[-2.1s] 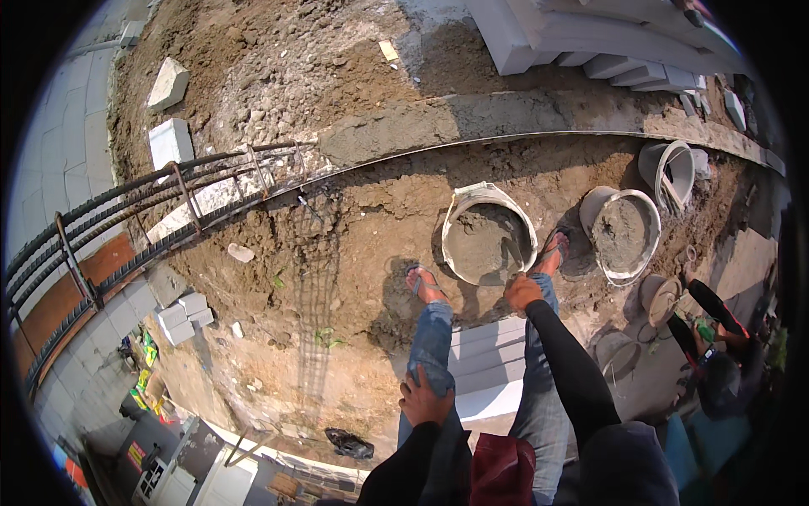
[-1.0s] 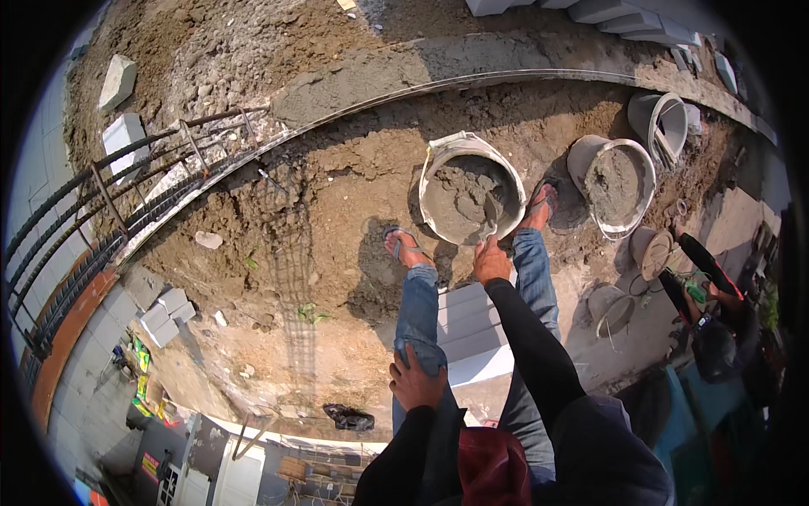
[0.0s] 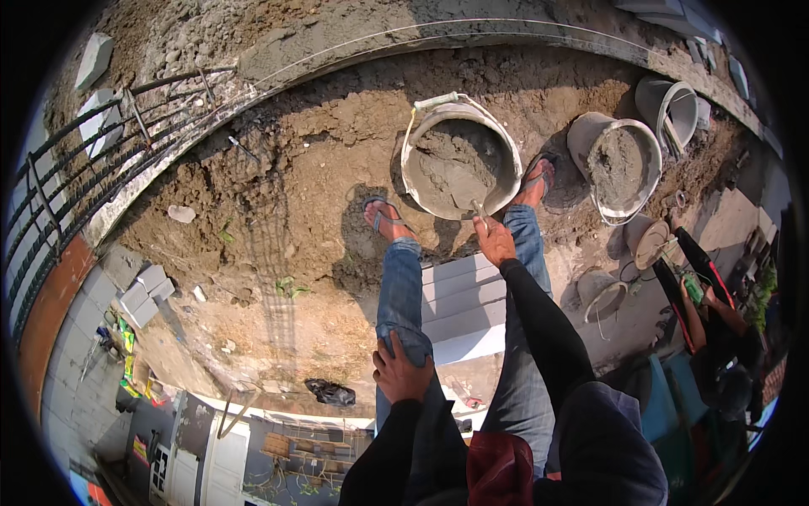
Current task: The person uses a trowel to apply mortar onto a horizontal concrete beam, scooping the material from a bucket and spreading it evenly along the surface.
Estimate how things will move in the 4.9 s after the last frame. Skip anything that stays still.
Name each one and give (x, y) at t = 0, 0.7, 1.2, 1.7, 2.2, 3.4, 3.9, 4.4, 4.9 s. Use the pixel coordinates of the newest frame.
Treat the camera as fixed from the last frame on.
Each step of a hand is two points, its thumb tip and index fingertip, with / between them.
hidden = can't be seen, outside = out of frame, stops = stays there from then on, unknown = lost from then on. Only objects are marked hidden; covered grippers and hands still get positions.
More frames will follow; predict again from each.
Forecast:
steel trowel with pale wooden handle: (471, 199) (450, 188) (441, 183) (474, 138) (438, 39) (465, 41) (506, 201) (495, 203) (460, 204)
left hand: (427, 359)/(392, 333) (428, 360)/(393, 334) (433, 357)/(397, 330) (443, 348)/(402, 324) (439, 348)/(400, 325) (418, 349)/(380, 321) (416, 353)/(379, 326) (418, 358)/(383, 331) (418, 361)/(384, 334)
right hand: (478, 217)/(484, 221) (461, 215)/(471, 218) (446, 197)/(453, 207) (498, 160)/(514, 169) (479, 78)/(490, 68) (460, 69)/(470, 81) (507, 207)/(512, 203) (489, 206)/(499, 203) (452, 218)/(463, 210)

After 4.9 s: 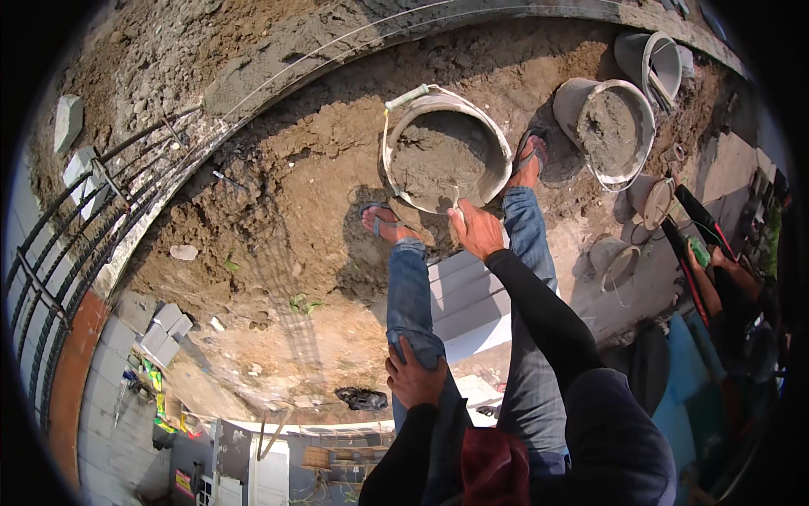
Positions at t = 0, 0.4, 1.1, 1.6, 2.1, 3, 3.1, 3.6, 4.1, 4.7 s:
steel trowel with pale wooden handle: (453, 199) (466, 181) (464, 208) (576, 42) (592, 52) (599, 149) (626, 175) (580, 146) (598, 168) (576, 20)
left hand: (437, 361)/(398, 340) (435, 360)/(396, 338) (437, 353)/(398, 330) (453, 347)/(411, 324) (448, 346)/(407, 320) (435, 347)/(395, 320) (435, 346)/(396, 318) (434, 345)/(396, 313) (442, 342)/(403, 312) (447, 345)/(406, 320)
right hand: (446, 214)/(457, 204) (469, 203)/(472, 202) (478, 222)/(482, 237) (599, 70)/(599, 78) (588, 81)/(594, 78) (599, 167)/(600, 176) (612, 189)/(614, 200) (585, 151)/(575, 162) (609, 178)/(600, 186) (598, 59)/(604, 51)

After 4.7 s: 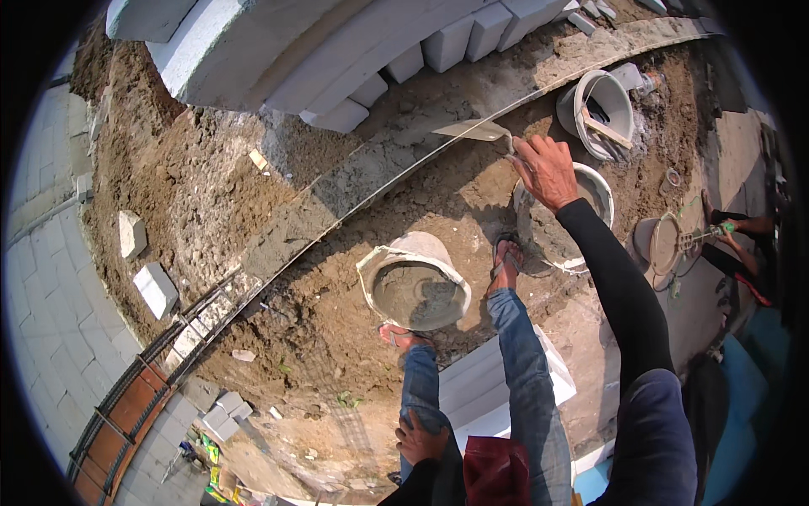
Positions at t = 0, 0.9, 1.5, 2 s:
steel trowel with pale wooden handle: (487, 133) (467, 139) (469, 165) (363, 236)
right hand: (518, 163)/(522, 150) (470, 163)/(481, 174) (468, 176)/(453, 187) (374, 245)/(359, 259)

